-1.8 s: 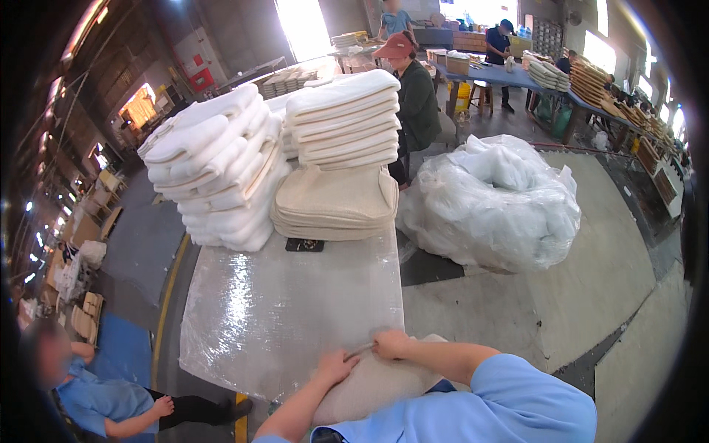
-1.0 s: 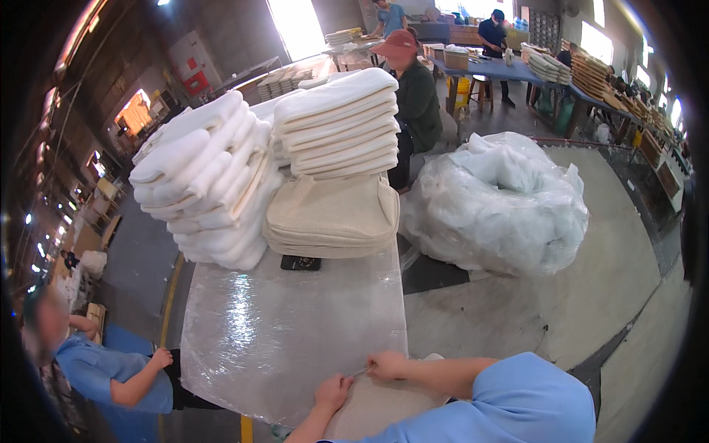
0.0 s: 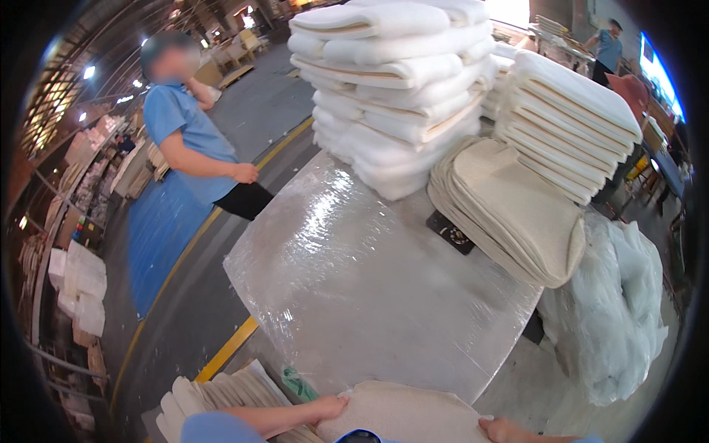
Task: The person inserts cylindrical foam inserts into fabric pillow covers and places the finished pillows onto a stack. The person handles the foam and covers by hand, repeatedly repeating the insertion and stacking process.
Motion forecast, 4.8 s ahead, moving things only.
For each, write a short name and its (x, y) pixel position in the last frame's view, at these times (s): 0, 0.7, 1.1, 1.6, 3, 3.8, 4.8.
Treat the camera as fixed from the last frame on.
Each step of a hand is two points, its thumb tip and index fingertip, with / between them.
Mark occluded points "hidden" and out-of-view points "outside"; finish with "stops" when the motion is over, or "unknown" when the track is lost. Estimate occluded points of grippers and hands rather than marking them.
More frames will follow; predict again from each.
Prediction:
beige fabric-covered cushion: (408, 419) (395, 421) (408, 418) (428, 374) (421, 363) (421, 375) outside
left hand: (350, 397)/(339, 406) (355, 393)/(346, 401) (343, 368)/(341, 369) (350, 356)/(340, 344) unknown
right hand: (479, 420)/(483, 426) (472, 425)/(478, 421) (496, 405)/(496, 403) (508, 348)/(508, 347) (507, 343)/(505, 342) (484, 401)/(478, 396) (481, 432)/(482, 422)

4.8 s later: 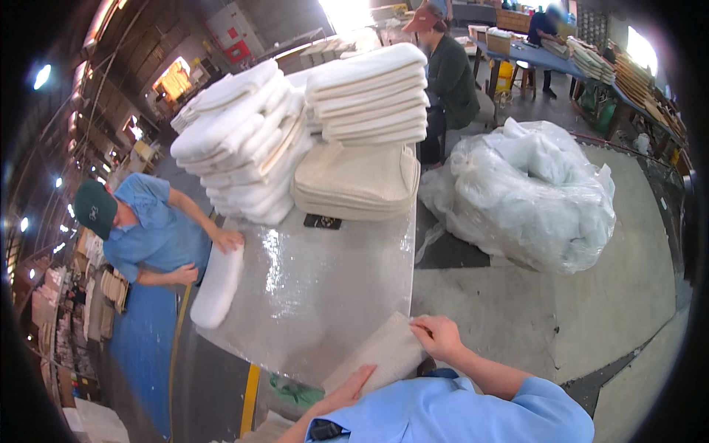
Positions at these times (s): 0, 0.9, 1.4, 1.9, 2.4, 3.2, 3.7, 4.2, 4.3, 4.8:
beige fabric-covered cushion: (379, 358) (383, 359) (390, 358) (385, 358) (379, 351) (366, 349) (385, 355) (394, 363) (398, 369) (396, 375)
left hand: (378, 394)/(376, 365) (362, 337)/(357, 339) (361, 327)/(361, 329) (351, 354)/(347, 359) (330, 388)/(330, 376) (345, 375)/(329, 357) (356, 382)/(356, 369) (408, 330)/(407, 328) (416, 338)/(417, 335) (434, 335)/(431, 332)
right hand: (414, 329)/(413, 322) (379, 322)/(373, 314) (376, 318)/(382, 316) (390, 322)/(394, 320) (406, 316)/(402, 306) (407, 334)/(399, 311) (440, 313)/(430, 315) (433, 327)/(422, 325) (435, 338)/(424, 334) (432, 341)/(421, 340)

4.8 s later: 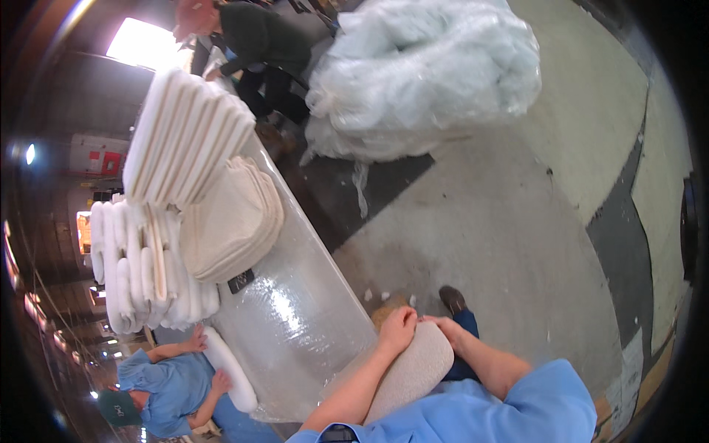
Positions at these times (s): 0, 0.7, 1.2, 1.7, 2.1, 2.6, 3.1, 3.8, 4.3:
beige fabric-covered cushion: (408, 374) (408, 363) (408, 363) (417, 352) (402, 355) (416, 358) (423, 350) (427, 356) (433, 377)
left hand: (416, 314)/(413, 310) (413, 310)/(411, 309) (401, 318)/(393, 311) (417, 321)/(414, 307) (416, 317)/(414, 308) (435, 314)/(424, 317) (440, 316)/(437, 315) (435, 317)/(421, 315) (428, 314)/(425, 321)
right hand: (422, 315)/(411, 321) (421, 310)/(415, 312) (415, 308)/(400, 316) (436, 295)/(413, 302) (401, 334)/(398, 321) (438, 314)/(418, 321) (437, 305)/(421, 313) (434, 312)/(424, 321) (432, 309)/(428, 320)

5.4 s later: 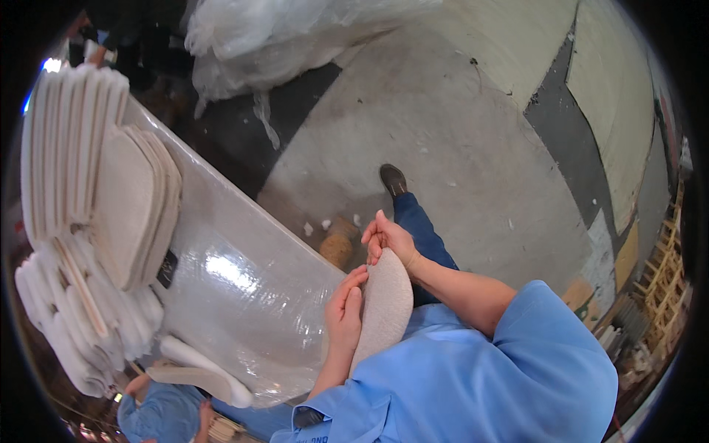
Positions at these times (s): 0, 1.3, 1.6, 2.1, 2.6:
beige fabric-covered cushion: (383, 312) (248, 405) (227, 373) (270, 342) (288, 329)
left hand: (356, 290)/(365, 275) outside/(212, 436) (200, 390)/(178, 358) (191, 329)/(195, 301) (244, 333)/(239, 310)
right hand: (381, 211)/(365, 239) (252, 326)/(210, 290) (254, 382)/(200, 330) (204, 343)/(219, 295) (199, 304)/(169, 283)

